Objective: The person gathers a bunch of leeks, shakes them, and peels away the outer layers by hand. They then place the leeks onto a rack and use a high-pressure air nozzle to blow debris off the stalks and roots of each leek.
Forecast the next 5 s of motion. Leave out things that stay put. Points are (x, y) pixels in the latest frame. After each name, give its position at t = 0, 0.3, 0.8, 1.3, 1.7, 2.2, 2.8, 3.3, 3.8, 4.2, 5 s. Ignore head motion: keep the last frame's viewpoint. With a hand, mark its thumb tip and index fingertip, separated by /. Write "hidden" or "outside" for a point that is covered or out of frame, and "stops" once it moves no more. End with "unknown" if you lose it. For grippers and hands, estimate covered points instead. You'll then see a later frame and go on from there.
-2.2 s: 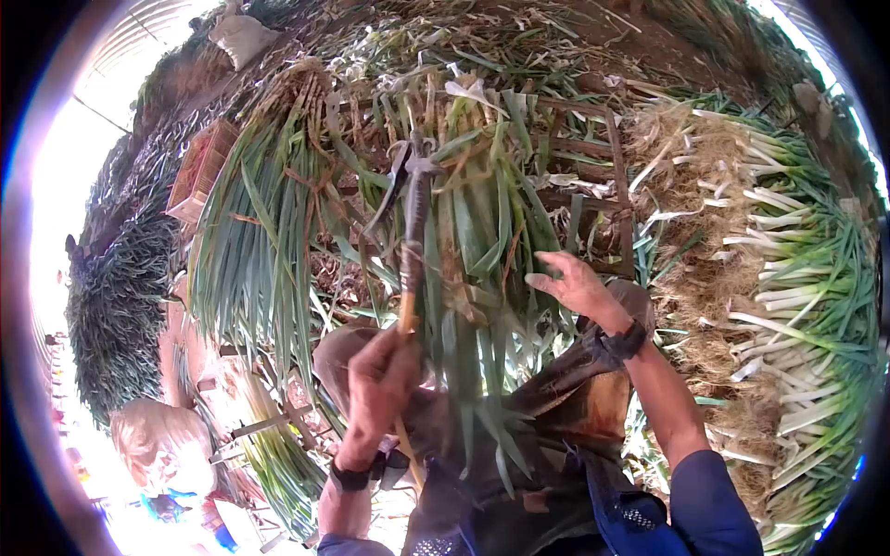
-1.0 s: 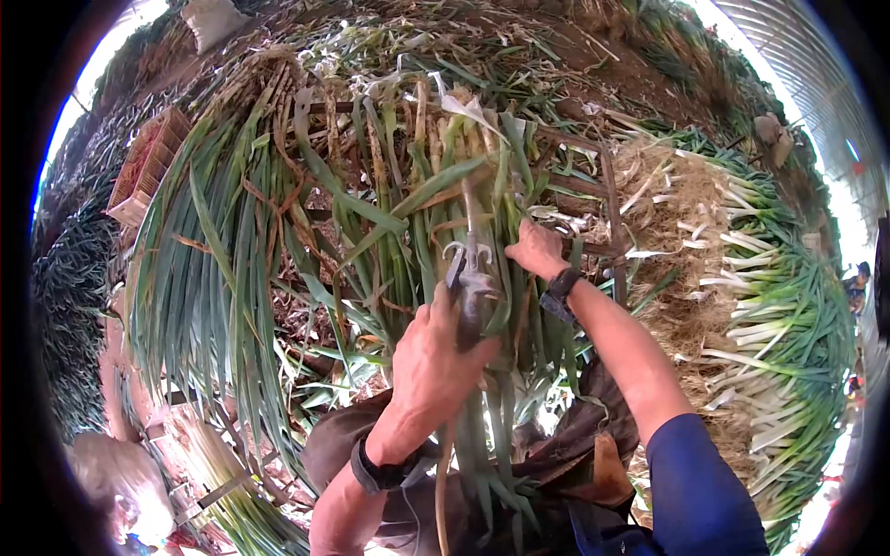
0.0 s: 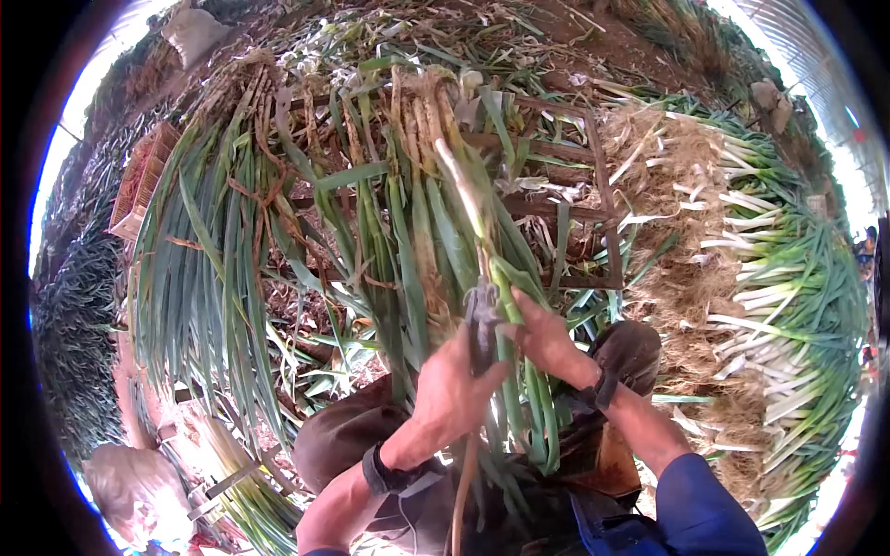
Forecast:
air nozzle with orange hose: (481, 322) (469, 280) (465, 238) (401, 257) (410, 262) (462, 316) (459, 289) (430, 303) (479, 367) (502, 383) (450, 324)
slender leek: (501, 285) (496, 286) (507, 284) (577, 202) stops
leafy leek: hidden hidden hidden (482, 197) (465, 183) (468, 246) (473, 316) (487, 314) (506, 323) (514, 315) (480, 351)
left hand: (504, 362)/(478, 334) (495, 303)/(477, 292) (488, 261)/(466, 258) (433, 284)/(415, 267) (434, 297)/(401, 267) (480, 359)/(456, 316) (474, 320)/(464, 312) (456, 331)/(447, 316) (494, 409)/(469, 369) (514, 427)/(494, 396) (469, 348)/(433, 343)
right hand: (505, 324)/(510, 284) (515, 351)/(514, 310) (523, 344)/(525, 304) (577, 217)/(580, 194) (474, 203)/(495, 163) (504, 288)/(515, 227) (510, 341)/(497, 310) (535, 87)/(515, 79) (495, 326)/(500, 309) (509, 329)/(530, 319) (492, 392)/(504, 374)

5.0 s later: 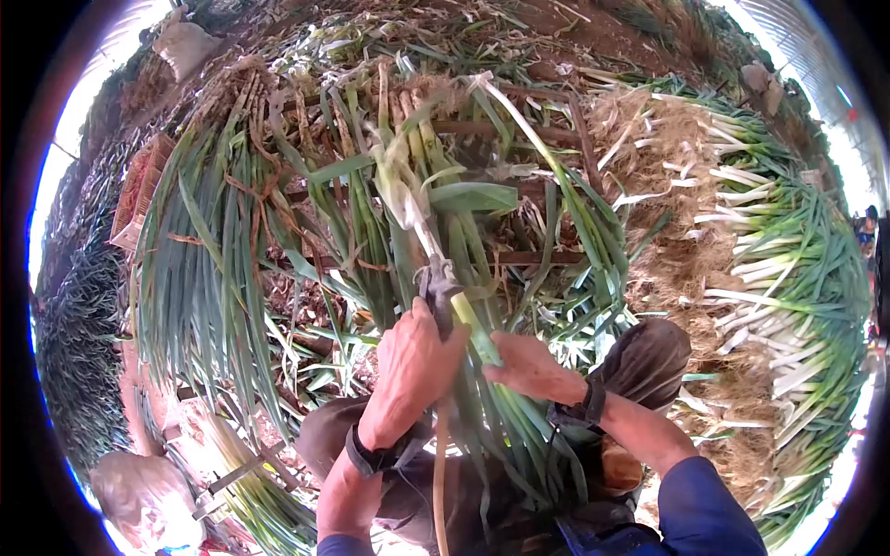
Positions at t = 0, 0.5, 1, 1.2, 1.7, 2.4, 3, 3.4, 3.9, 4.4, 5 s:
air nozzle with orange hose: (438, 295) (424, 254) (411, 257) (406, 258) (401, 243) (447, 271) (421, 258) (462, 279) (482, 255) (472, 228) (460, 201)
leafy leek: (470, 322) (494, 274) (576, 236) (591, 229) (579, 180) stops
thick leek: (442, 188) (442, 188) (442, 188) (442, 188) (442, 188) (486, 220) (483, 213) (493, 229) (512, 246) (521, 267) (527, 281)
left hand: (458, 317)/(423, 315) (444, 282)/(421, 278) unknown
right hand: (487, 367)/(498, 349) (498, 303)/(500, 253) unknown

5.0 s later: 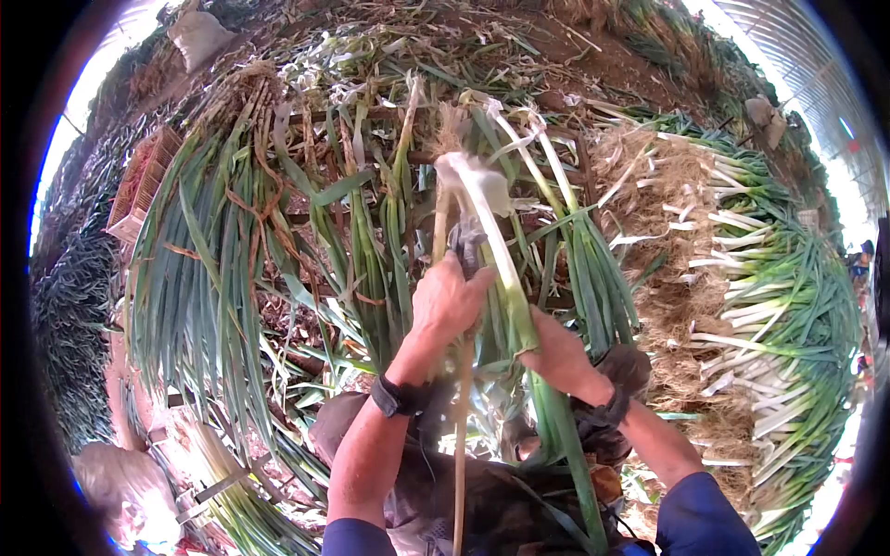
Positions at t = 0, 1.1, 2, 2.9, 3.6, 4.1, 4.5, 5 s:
air nozzle with orange hose: (463, 250) (413, 211) (421, 248) (455, 277) (458, 332) (448, 352) (442, 351) (471, 367)
thick leek: (523, 331) (623, 331) (572, 234) stops
leek: (444, 248) (444, 248) (444, 248) (482, 286) (472, 297) (460, 314) (460, 314) (492, 317)
left hand: (492, 269)/(465, 275) (427, 236)/(407, 219) (434, 286)/(413, 267) (471, 298)/(452, 297) (471, 359)/(455, 349) (462, 383)/(444, 367) (456, 381)/(434, 370) (485, 397)/(469, 384)
right hand: (527, 349)/(532, 297) (642, 422)/(655, 340) (497, 291)/(507, 263) (494, 344)/(498, 287) (482, 330)/(492, 271) (494, 251)/(490, 239) (449, 231)/(474, 190) (486, 337)/(504, 315)

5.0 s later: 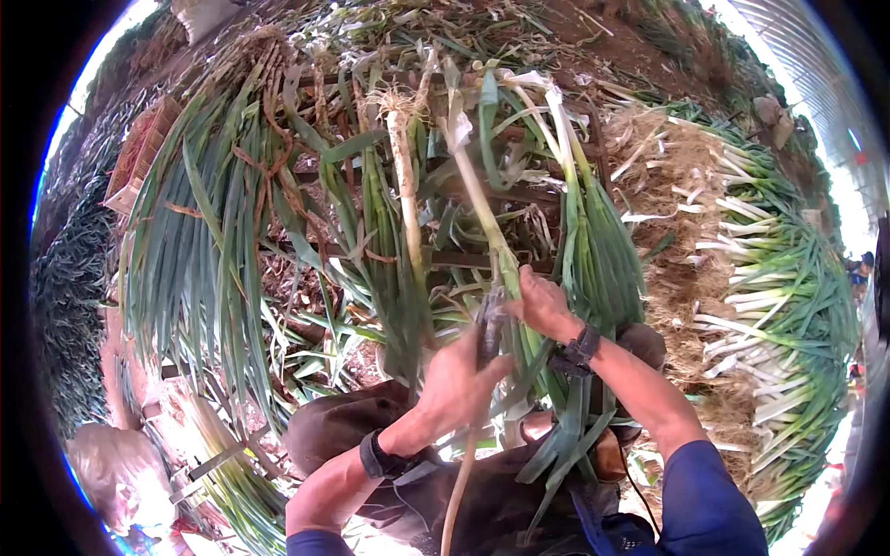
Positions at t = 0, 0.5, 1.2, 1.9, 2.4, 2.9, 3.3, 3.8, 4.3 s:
air nozzle with orange hose: (491, 327) (493, 277) (479, 236) (354, 222) (343, 244) (449, 306) (477, 291) (459, 200) (469, 208)
leek: (510, 278) (526, 295) (535, 332) (584, 199) (576, 196) stops
leek with bushy roots: (416, 264) (416, 264) (416, 264) (416, 264) (423, 290) (488, 252) (496, 249) (508, 253) (520, 251)
left hand: (506, 358)/(487, 345) (515, 300)/(495, 300) (503, 260)/(464, 264) (393, 253)/(346, 228) (367, 285)/(326, 251) (463, 343)/(451, 322) (490, 317)/(474, 313) (480, 218)/(459, 227) (482, 224)/(464, 227)
right hand: (500, 301)/(519, 279) (523, 332)/(532, 297) (542, 368)/(547, 333) (588, 199)/(593, 172) (417, 322)/(422, 305) (497, 257)/(481, 233) (506, 265)/(492, 249) (521, 267)/(504, 258) (537, 275)/(518, 263)

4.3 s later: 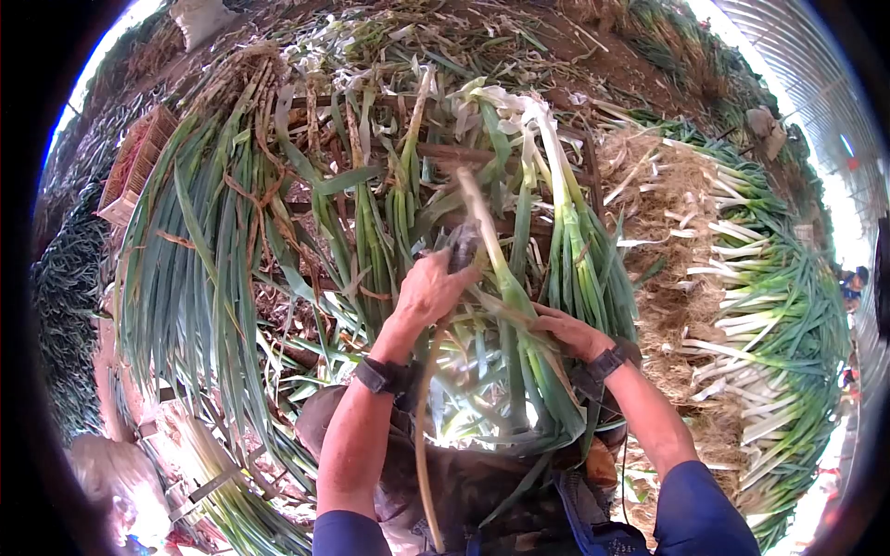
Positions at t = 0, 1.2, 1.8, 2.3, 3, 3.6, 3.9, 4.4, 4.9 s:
air nozzle with orange hose: (462, 250) (399, 249) (379, 252) (448, 311) (415, 279) (405, 285) (412, 289) (457, 328) (446, 292)
leek with bushy roots: (512, 292) (513, 232) stops
thin leek: (405, 181) (405, 181) (438, 185) (467, 263) (471, 281) (454, 282) (460, 276) (473, 290) (479, 337)
left hand: (474, 268)/(456, 268) (422, 281)/(374, 249) (394, 281)/(358, 256) (462, 341)/(440, 328) (432, 306)/(401, 290) (422, 313)/(394, 307) (432, 317)/(400, 312) (469, 361)/(448, 345) (466, 313)/(438, 318)
right hand: (528, 317)/(510, 301) (472, 214)/(478, 203) (436, 223)/(448, 179) (475, 314)/(484, 259) (484, 307)/(493, 305) (522, 53)/(510, 45) (450, 307)/(464, 260) (471, 340)/(477, 284) (496, 402)/(497, 344)

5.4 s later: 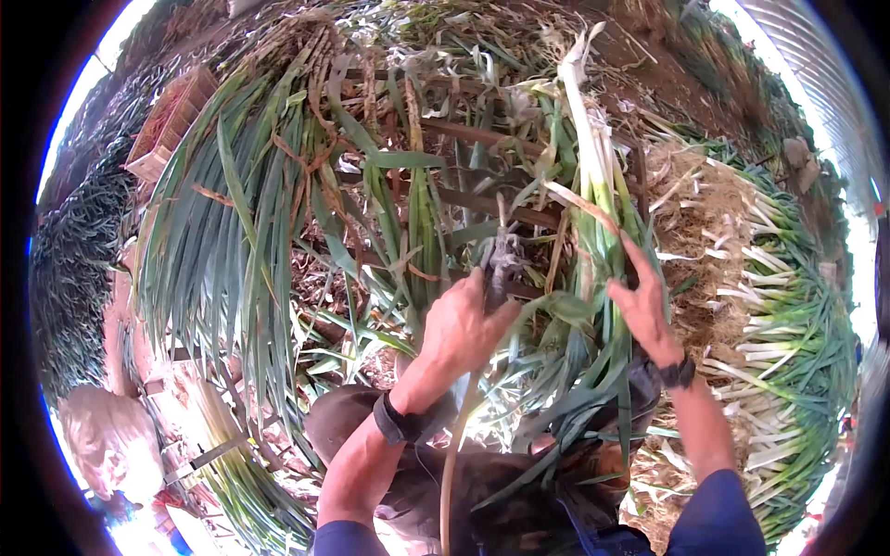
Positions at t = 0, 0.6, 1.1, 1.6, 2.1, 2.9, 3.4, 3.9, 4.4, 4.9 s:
air nozzle with orange hose: (499, 268) (406, 266) (475, 316) (475, 281) (473, 256) (451, 232) (376, 242) (422, 275) (467, 321) (477, 305)
thin leek: (605, 222) (527, 230) stops
leek: (423, 215) (427, 193) (482, 251) (502, 310) (510, 313) (601, 242) stops
leek with brown skin: (385, 208) (385, 208) (385, 208) (385, 208) (385, 208) (385, 208) (386, 183) (454, 237) (483, 279) (509, 303)
left hand: (515, 303)/(488, 287) (427, 297)/(379, 266) (489, 346)/(460, 332) (490, 303)/(467, 305) (493, 280)/(463, 278) (477, 260)/(436, 237) (408, 268)/(358, 250) (443, 303)/(413, 290) (490, 355)/(458, 345) (496, 331)/(474, 329)
right hand: (609, 286)/(617, 231) (422, 218)/(432, 192) (483, 299)/(496, 260) (508, 361)/(520, 315) (518, 377)/(529, 323) (579, 301)/(605, 256) (389, 222)/(391, 192) (476, 278)/(468, 273) (515, 346)/(514, 323) (533, 368)/(520, 354)

